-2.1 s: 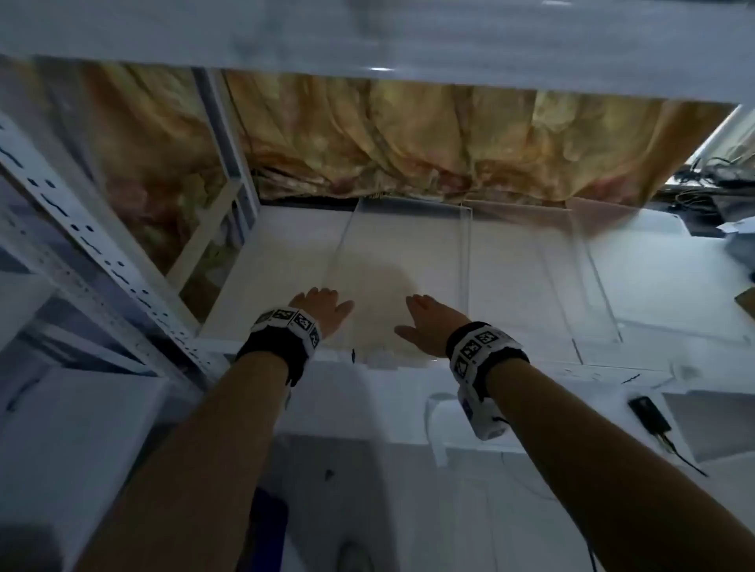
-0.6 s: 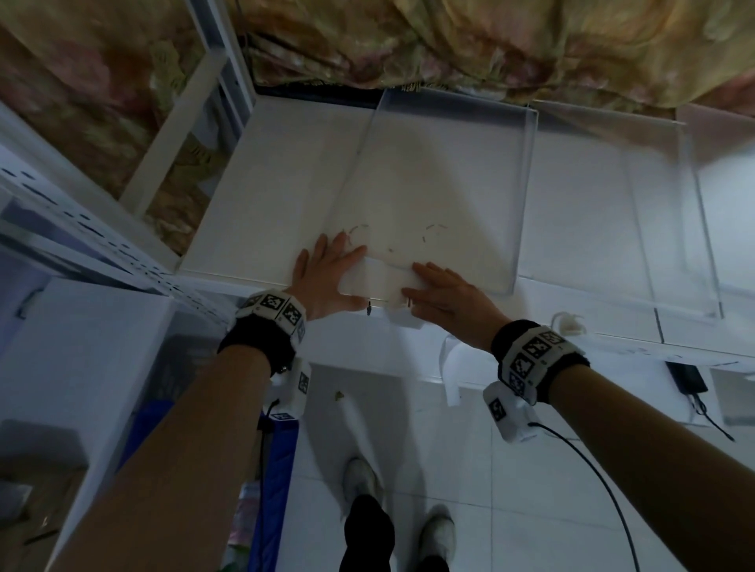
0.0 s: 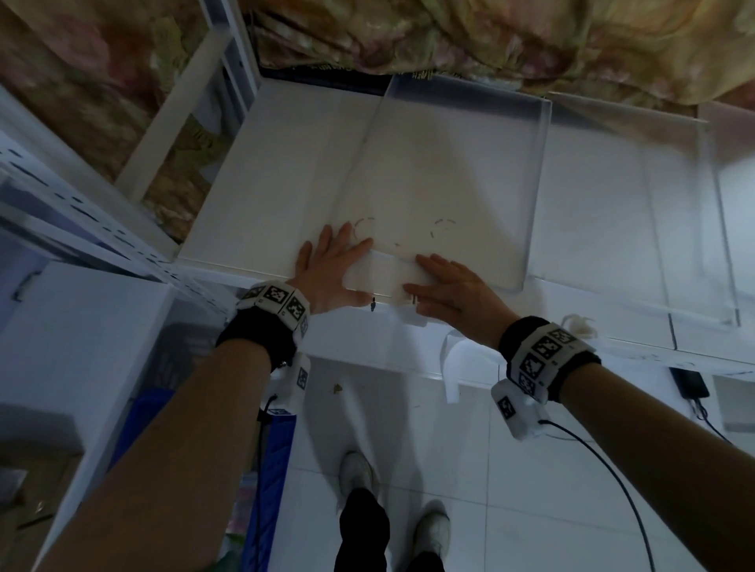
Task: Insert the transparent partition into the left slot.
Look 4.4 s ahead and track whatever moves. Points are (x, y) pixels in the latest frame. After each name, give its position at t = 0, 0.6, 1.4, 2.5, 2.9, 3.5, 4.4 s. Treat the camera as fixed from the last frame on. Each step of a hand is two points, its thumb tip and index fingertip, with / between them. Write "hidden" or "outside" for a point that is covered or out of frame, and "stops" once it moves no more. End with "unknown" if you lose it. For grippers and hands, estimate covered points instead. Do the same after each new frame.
transparent partition panel: (446, 183) (446, 183) (444, 179) (446, 144) (491, 53) (452, 72) (458, 91)
small white slot clip: (407, 311) (386, 306) stops
left hand: (370, 298)/(368, 237) (370, 298)/(369, 237) (348, 212)/(341, 208) (363, 161)/(355, 175) (501, 54)/(469, 88) (396, 155)/(393, 187) (415, 232)/(427, 227)
right hand: (417, 307)/(408, 288) (403, 301)/(387, 282) (437, 285)/(446, 243) (464, 267)/(479, 215) (453, 156)/(492, 90) (493, 73)/(513, 14) (463, 121)/(480, 79)

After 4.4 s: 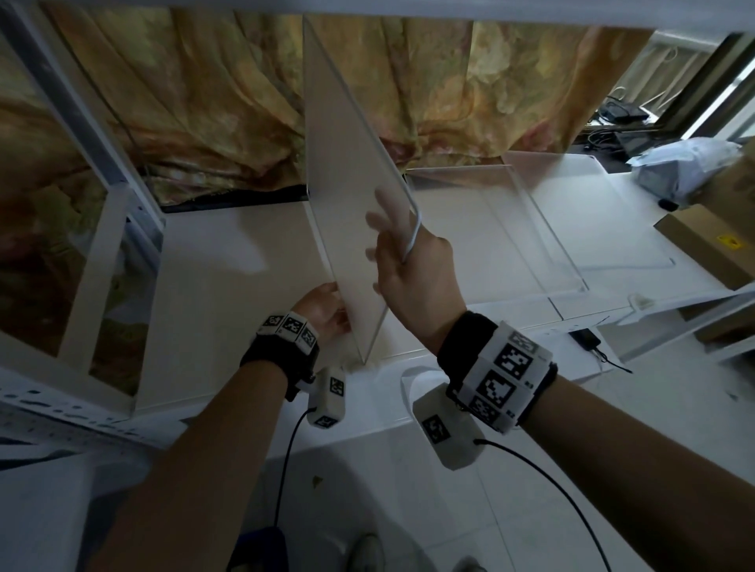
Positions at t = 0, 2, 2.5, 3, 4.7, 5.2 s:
transparent partition panel: (354, 195) hidden (350, 214) (348, 210) (349, 222) (361, 206)

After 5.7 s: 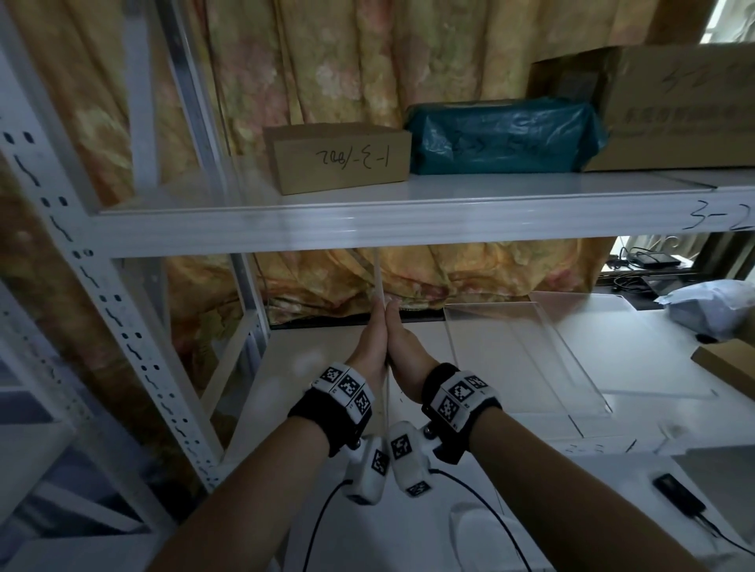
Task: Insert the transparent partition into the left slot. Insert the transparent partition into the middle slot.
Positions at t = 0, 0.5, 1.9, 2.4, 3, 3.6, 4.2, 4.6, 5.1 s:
transparent partition panel: (381, 318) (389, 343) (379, 328) stops
left hand: (384, 301)/(392, 313) (407, 248)/(400, 259) (499, 446)/(484, 433) stops
right hand: (390, 298)/(373, 302) (446, 307)/(433, 319) (518, 449)/(509, 424) (518, 449)/(507, 427) (517, 447)/(507, 429) (508, 449)/(499, 432) (513, 446)/(500, 431) (508, 449)/(499, 433) (513, 445)/(498, 437)

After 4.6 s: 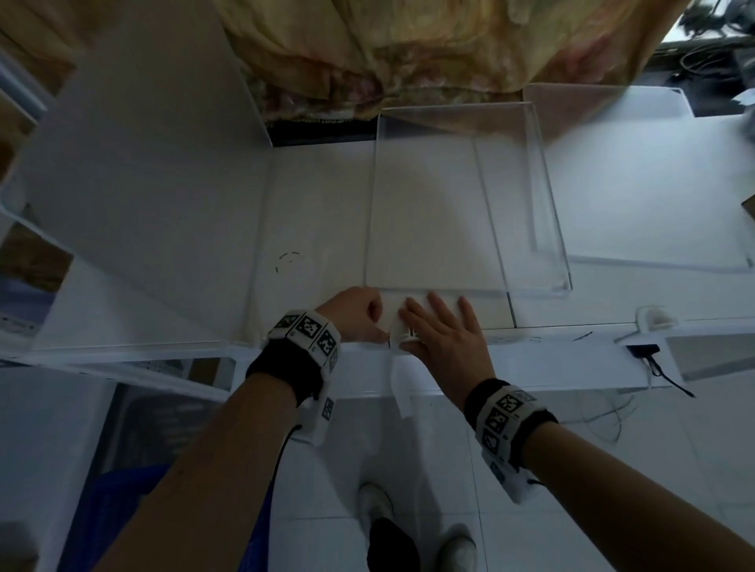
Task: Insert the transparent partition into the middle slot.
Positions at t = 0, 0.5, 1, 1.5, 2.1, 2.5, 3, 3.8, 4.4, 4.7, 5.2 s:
transparent partition panel: (462, 198) (462, 198) (462, 198) (462, 198) (474, 127) (499, 120) (442, 120) (421, 127) (411, 129) (425, 133) (437, 144)
left hand: (386, 337)/(377, 318) (389, 336)/(382, 321) (360, 260)/(364, 268) (377, 250)/(372, 253) (431, 170)/(423, 165) (411, 190)/(420, 220) (389, 216)/(415, 222) (399, 214)/(408, 222) (401, 218)/(411, 227) (409, 215)/(413, 224) outside
right hand: (405, 342)/(405, 316) (404, 345)/(401, 322) (441, 295)/(448, 263) (446, 300)/(444, 266) (450, 230)/(463, 167) (536, 126)/(523, 77) (447, 190)/(446, 113) (451, 135)/(406, 57) (426, 160)/(382, 81) (437, 191)/(402, 112) (461, 180)/(429, 111)

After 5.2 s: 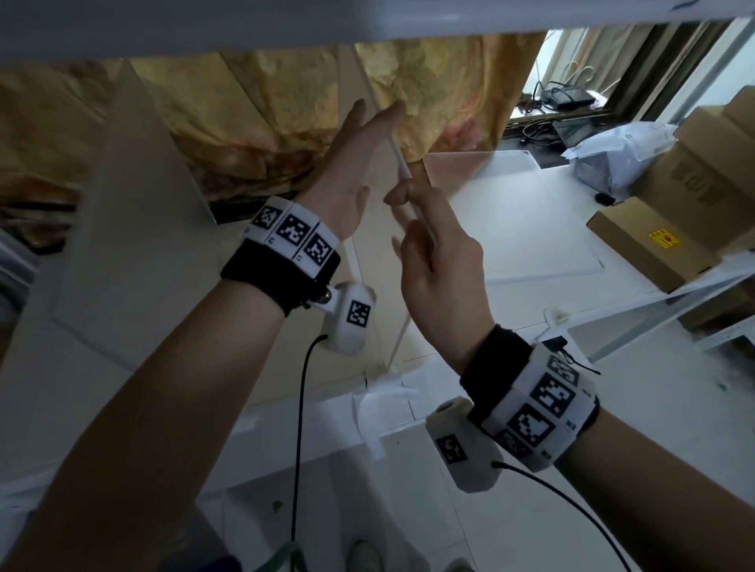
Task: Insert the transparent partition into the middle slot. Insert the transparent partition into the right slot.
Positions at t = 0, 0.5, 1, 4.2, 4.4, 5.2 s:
transparent partition panel: (377, 212) (377, 216) (378, 213) (374, 239) (376, 243) (461, 253)
left hand: (408, 102)/(371, 102) (395, 129)/(366, 110) (402, 132)/(374, 125) unknown
right hand: (422, 244)/(393, 204) (404, 226)/(385, 199) (411, 214)/(392, 203) (401, 217)/(364, 236) (422, 227)/(377, 232) (586, 251)/(544, 244)

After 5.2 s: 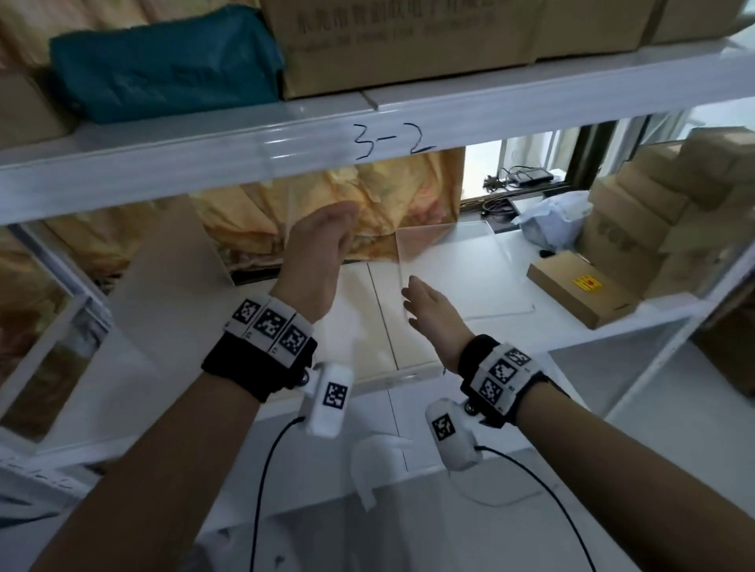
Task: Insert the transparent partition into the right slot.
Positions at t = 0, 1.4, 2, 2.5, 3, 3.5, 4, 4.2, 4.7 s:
small white slot clip: hidden (484, 343) (481, 348) (461, 351) (451, 354) (452, 351) stops
left hand: (349, 223)/(359, 212) (443, 360)/(432, 330) (444, 361)/(437, 330) (444, 361)/(440, 330) (444, 360)/(440, 329) (448, 358)/(440, 329) (442, 352)/(437, 329) (424, 327)/(409, 313) (425, 320)/(407, 312)
right hand: (409, 278)/(406, 279) (483, 352)/(478, 334) (482, 354)/(479, 340) (462, 358)/(458, 348) (449, 361)/(446, 351) stops

